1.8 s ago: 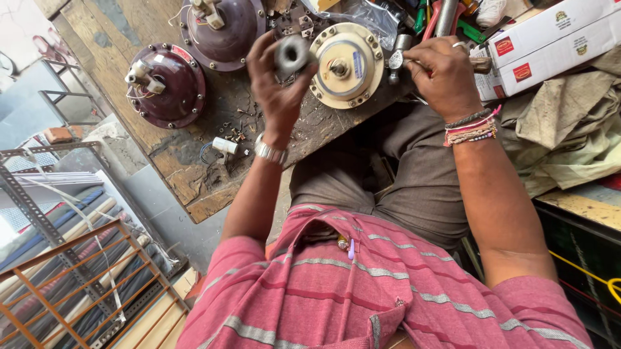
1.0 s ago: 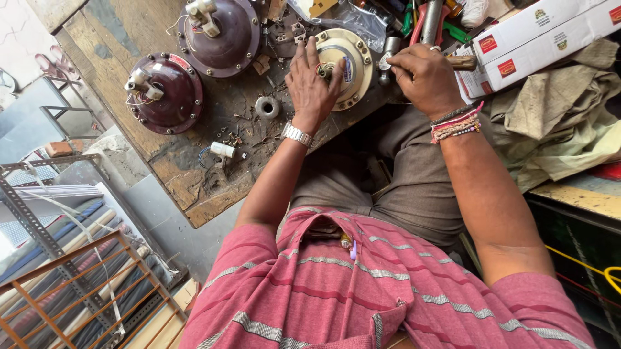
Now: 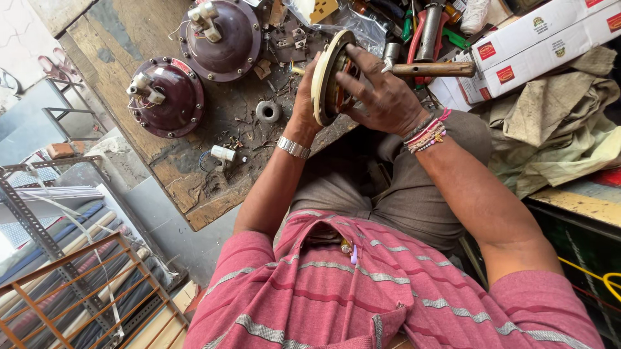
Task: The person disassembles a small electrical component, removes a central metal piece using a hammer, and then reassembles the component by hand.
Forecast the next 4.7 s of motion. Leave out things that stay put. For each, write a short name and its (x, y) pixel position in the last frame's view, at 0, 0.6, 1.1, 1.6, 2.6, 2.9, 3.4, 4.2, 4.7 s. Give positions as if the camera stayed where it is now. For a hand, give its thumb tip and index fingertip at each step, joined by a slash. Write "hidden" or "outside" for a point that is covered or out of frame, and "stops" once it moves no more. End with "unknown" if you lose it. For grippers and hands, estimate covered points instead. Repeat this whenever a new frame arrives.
cream fan motor housing with copper-wound stator: (332, 78) (328, 75) (329, 72) (329, 73) (325, 75) (326, 72) (307, 61) (303, 35) (303, 35)
gold metal rotor ring: hidden hidden hidden hidden hidden outside (364, 56) (359, 64) (363, 62)
left hand: (312, 59)/(338, 59) (304, 58)/(333, 58) (304, 55)/(338, 58) (308, 56)/(338, 57) (310, 65)/(338, 67) (313, 62)/(341, 68) (295, 42)/(311, 64) (280, 38)/(273, 33) outside
right hand: (341, 109)/(341, 74) (369, 70)/(386, 81) (367, 72)/(389, 88) (366, 76)/(382, 85) unknown

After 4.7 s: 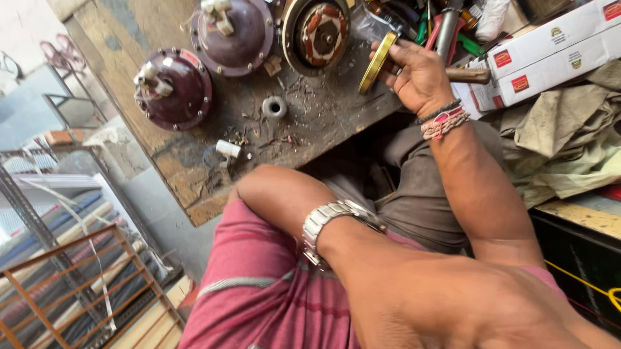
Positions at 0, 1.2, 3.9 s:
gold metal rotor ring: (377, 63) (372, 50) (348, 68)
left hand: outside (366, 76)/(359, 53) (344, 77)/(345, 47)
right hand: (396, 45)/(385, 39) (393, 43)/(379, 39) (420, 20)/(423, 10)

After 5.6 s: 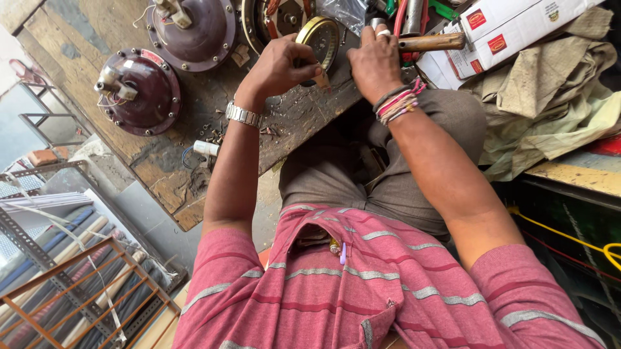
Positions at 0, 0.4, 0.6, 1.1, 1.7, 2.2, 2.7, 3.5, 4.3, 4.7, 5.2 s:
gold metal rotor ring: (318, 46) (319, 44) (316, 40) (318, 44) (332, 46) (334, 42) (335, 40) (336, 43) (337, 44) (328, 62) (326, 67)
small piece of sandpaper: (321, 80) (328, 72) (326, 59) (330, 49) (327, 75) (328, 71) (344, 58) (330, 71) (325, 84) (316, 78) (329, 80)
left hand: (320, 72)/(315, 65) (324, 58)/(316, 58) (323, 42)/(318, 50) (322, 35)/(321, 34) (331, 34)/(323, 12) (332, 31)/(323, 23) (331, 35)/(323, 21) (332, 33)/(324, 19) (337, 35)/(328, 24) (336, 20)/(327, 21) (337, 25)/(340, 24)
right hand: (357, 65)/(359, 60) (389, 21)/(403, 1) (331, 79)/(336, 43) (340, 55)/(334, 38) (323, 89)/(317, 81) (332, 80)/(325, 69) (338, 80)/(344, 84) (325, 80)/(320, 73) (327, 86)/(318, 86) (310, 92)/(310, 80) (325, 89)/(321, 85)

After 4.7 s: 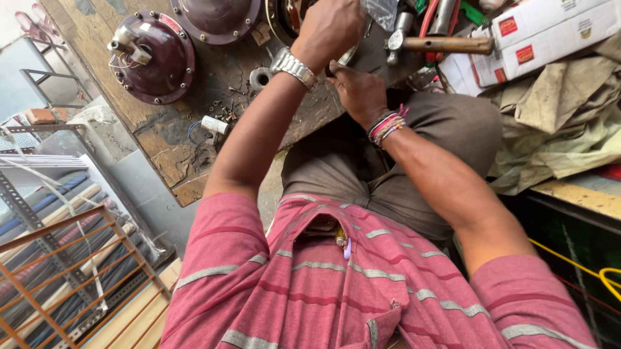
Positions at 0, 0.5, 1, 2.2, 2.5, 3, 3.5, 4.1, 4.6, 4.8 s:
gold metal rotor ring: (349, 52) (347, 56) (345, 61) hidden hidden (337, 70) hidden hidden hidden hidden
small piece of sandpaper: (336, 67) (348, 70) (334, 73) (350, 66) (347, 69) (342, 73) (337, 76) (349, 69) (358, 63) (334, 83)
left hand: (364, 10)/(355, 10) (365, 14)/(368, 14) (365, 16)/(358, 17) (366, 17)/(360, 12) (378, 20)/(370, 10) (358, 32)/(351, 29) (360, 23)/(360, 17) (370, 28)/(362, 20) (364, 25)/(359, 27) (364, 25)/(361, 22)
right hand: (328, 80)/(330, 68) (342, 80)/(339, 75) (340, 82)/(326, 72) (337, 87)/(336, 62) (335, 72)/(335, 78) (332, 95)/(324, 80) (344, 89)/(334, 71) (330, 81)/(332, 78) (347, 83)/(342, 71) (331, 88)/(328, 82)

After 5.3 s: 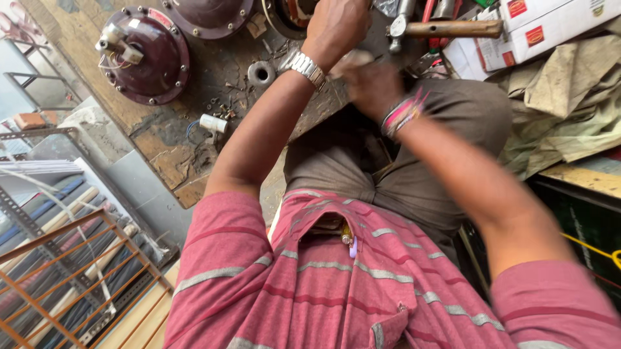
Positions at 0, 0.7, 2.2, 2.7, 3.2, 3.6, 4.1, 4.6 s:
cream fan motor housing with copper-wound stator: (290, 10) (290, 10) (290, 10) (290, 10) (290, 10) (290, 10) (290, 10) outside
gold metal rotor ring: hidden (343, 57) (341, 50) (337, 24) outside outside outside outside
left hand: (364, 12)/(361, 7) (359, 9)/(361, 1) (363, 28)/(360, 9) (320, 9)/outside (276, 5)/outside outside outside outside
right hand: (346, 70)/(341, 69) (338, 81)/(327, 70) unknown

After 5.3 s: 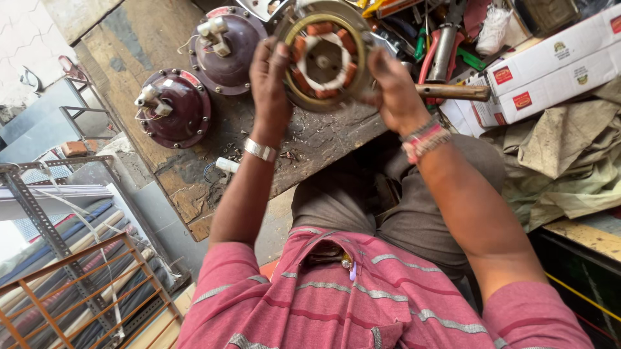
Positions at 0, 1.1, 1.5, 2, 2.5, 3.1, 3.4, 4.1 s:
cream fan motor housing with copper-wound stator: (324, 58) (337, 98) (331, 96) (326, 80) (339, 78) (333, 80) (329, 79) (323, 78)
gold metal rotor ring: (324, 59) (342, 95) (335, 94) (326, 75) (342, 70) (337, 72) (334, 71) (326, 70)
left hand: (286, 52)/(292, 46) (307, 69)/(321, 70) (296, 70)/(313, 71) (284, 63)/(305, 62) (284, 60)/(312, 60) (287, 61)/(310, 58) (286, 60)/(308, 58) (284, 60)/(300, 58)
right hand: (373, 56)/(357, 48) (379, 69)/(356, 73) (369, 73)/(355, 72) (366, 89)/(363, 73) (353, 99)/(352, 80) (371, 67)/(361, 73) (385, 52)/(358, 63) (350, 90)/(347, 57)

